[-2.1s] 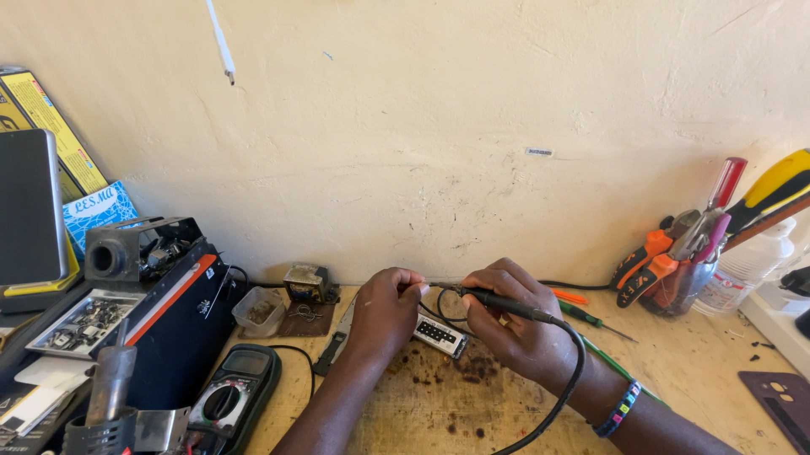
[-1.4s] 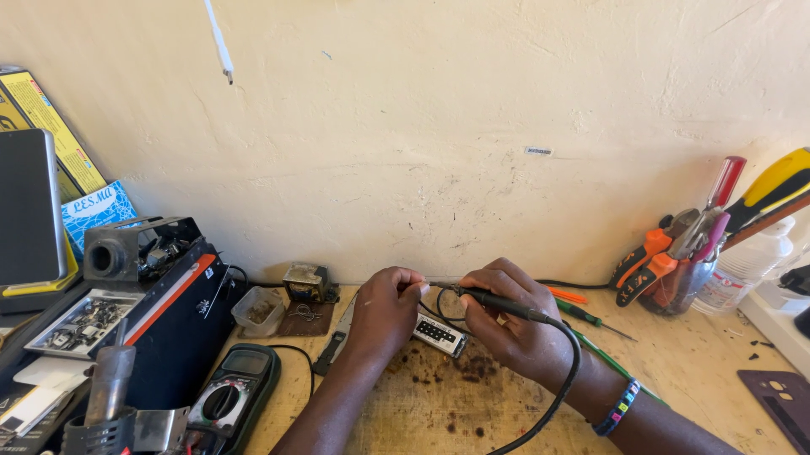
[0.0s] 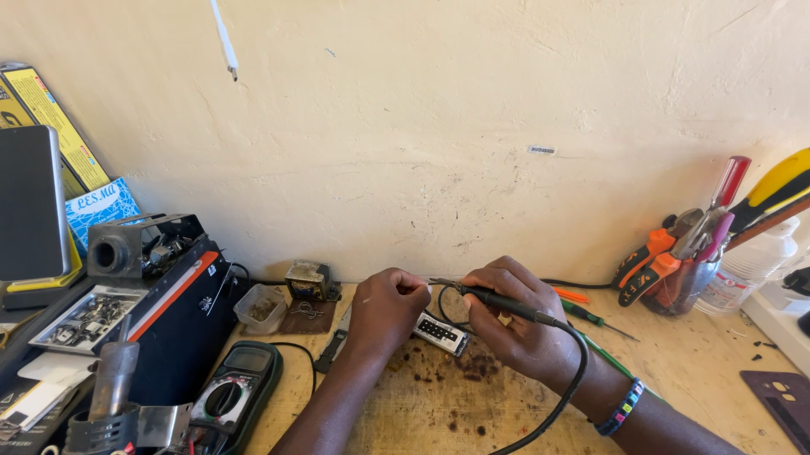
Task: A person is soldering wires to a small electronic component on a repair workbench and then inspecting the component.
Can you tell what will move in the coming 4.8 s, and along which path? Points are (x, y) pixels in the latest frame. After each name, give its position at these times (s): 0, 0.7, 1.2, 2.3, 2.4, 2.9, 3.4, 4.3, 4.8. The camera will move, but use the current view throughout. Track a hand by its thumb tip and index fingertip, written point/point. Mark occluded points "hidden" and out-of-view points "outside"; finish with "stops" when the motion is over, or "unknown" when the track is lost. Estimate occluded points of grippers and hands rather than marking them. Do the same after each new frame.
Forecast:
black soldering iron: (502, 302) (498, 307) (507, 294) outside outside (64, 271) stops
small white keypad circuit board: (439, 332) (439, 332) (439, 332) (439, 332) (439, 332) (439, 332) (439, 332) (443, 309) (457, 259)
thin black cable with wires: (449, 320) (449, 319) (451, 319) (499, 313) (499, 314) (487, 280) (442, 295) (527, 346) (492, 337)
left hand: (423, 288)/(427, 294) (425, 287)/(428, 293) (426, 281)/(429, 285) (445, 276)/(444, 276) (450, 282)/(449, 280) (452, 295)/(452, 285) (424, 264)/(422, 262) (417, 261)/(418, 258) (426, 263)/(433, 265)
right hand: (468, 297)/(462, 281) (465, 300)/(457, 286) (474, 288)/(469, 269) (12, 239)/(35, 238) (38, 249)/(53, 246) (235, 213)/(223, 185) (452, 306)/(446, 302) (448, 309)/(446, 306) (461, 259)/(461, 260)

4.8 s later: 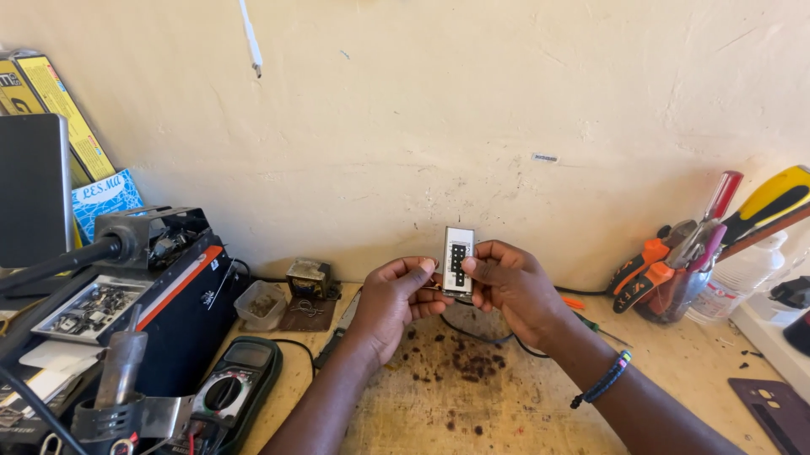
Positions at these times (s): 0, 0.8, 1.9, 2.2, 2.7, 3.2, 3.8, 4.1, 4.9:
small white keypad circuit board: (458, 262) (454, 264) (444, 284) (441, 293) (448, 308) (451, 318) (450, 319) (455, 329) (458, 332)
thin black cable with wires: (491, 340) (493, 344) (501, 337) (503, 337) (502, 337) (500, 339) (507, 334) stops
left hand: (427, 264)/(434, 267) (447, 274)/(447, 277) (436, 273)/(433, 274) (451, 281)/(439, 276) (470, 292)/(462, 284) (469, 301)/(455, 299) (461, 304)/(448, 304) (474, 314)/(450, 322) (478, 320)/(463, 317)
right hand: (462, 262)/(462, 262) (461, 264)/(459, 260) (482, 247)/(463, 242) (454, 293)/(444, 276) (462, 320)/(465, 301) (467, 332)/(467, 309) (477, 295)/(476, 287) (472, 286)/(473, 286) (474, 289)/(477, 293)

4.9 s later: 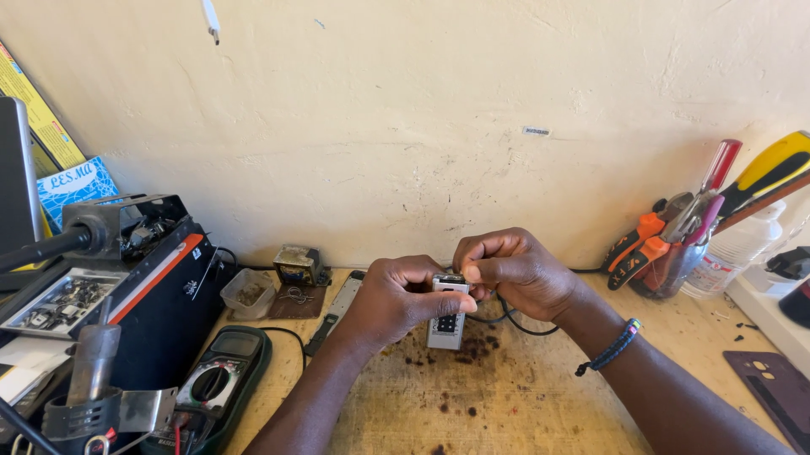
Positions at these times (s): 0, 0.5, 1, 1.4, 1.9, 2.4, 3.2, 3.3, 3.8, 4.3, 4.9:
small white keypad circuit board: (447, 316) (447, 316) (448, 316) (449, 317) (447, 319) (448, 321) (447, 323) (447, 323) (445, 317) (441, 311) (448, 298)

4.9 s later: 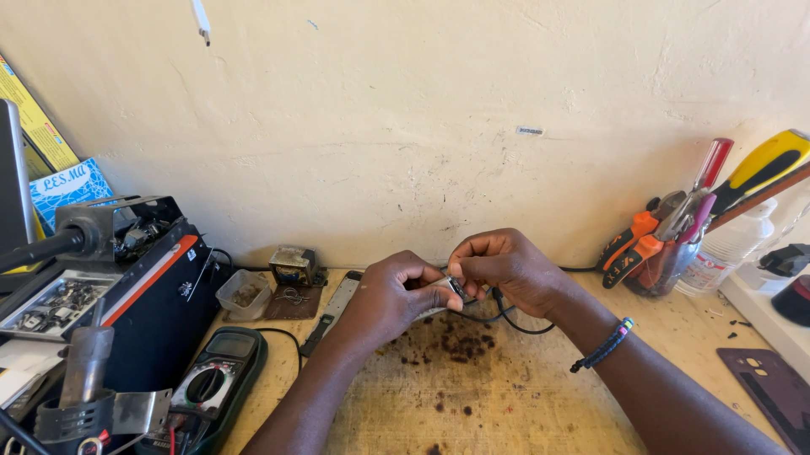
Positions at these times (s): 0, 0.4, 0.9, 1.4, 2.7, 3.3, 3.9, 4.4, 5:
small white keypad circuit board: (443, 297) (433, 280) (430, 282) (428, 281) (428, 280) (419, 287) (419, 292) (422, 299) (414, 287)
left hand: (464, 298)/(449, 288) (452, 288)/(437, 273) (457, 290)/(442, 276) (454, 288)/(441, 276) (451, 282)/(441, 255) (438, 264)/(432, 259) (436, 262)/(436, 251) (439, 266)/(433, 257) (431, 261)/(424, 251)

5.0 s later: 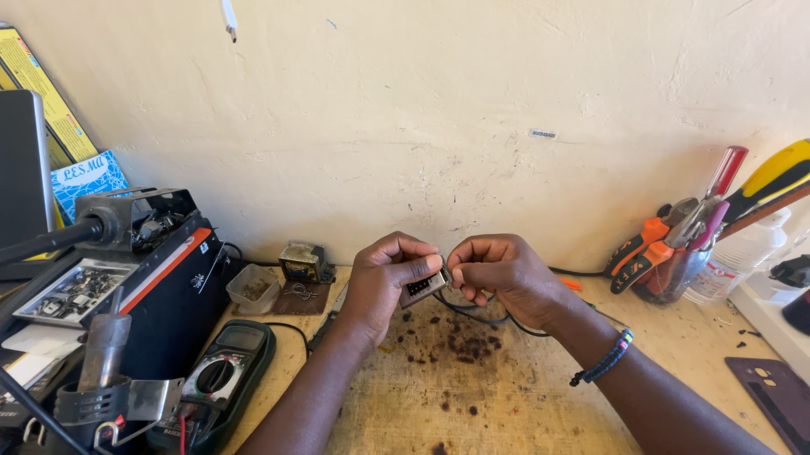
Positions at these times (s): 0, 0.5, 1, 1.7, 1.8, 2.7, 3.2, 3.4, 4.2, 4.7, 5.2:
small white keypad circuit board: (423, 286) (426, 290) (428, 292) (423, 291) (423, 290) (432, 290) (439, 295) (440, 294) (429, 293) (430, 298) (432, 300)
left hand: (440, 260)/(434, 250) (442, 260)/(438, 252) (444, 262)/(439, 255) (444, 265)/(440, 254) (446, 268)/(440, 255) (452, 281)/(447, 261) (450, 279)/(454, 271) (450, 274)/(455, 269) (444, 272)/(446, 261) (450, 275)/(452, 267) (450, 281)/(453, 272)
right hand: (453, 275)/(450, 274) (455, 275)/(449, 275) (450, 277)/(448, 274) (450, 269)/(447, 273) (450, 272)/(446, 274) (455, 277)/(449, 278) (459, 280)/(455, 281) (460, 279)/(462, 280) (455, 281)/(452, 282) (458, 284)/(456, 287) (461, 291)/(456, 293)

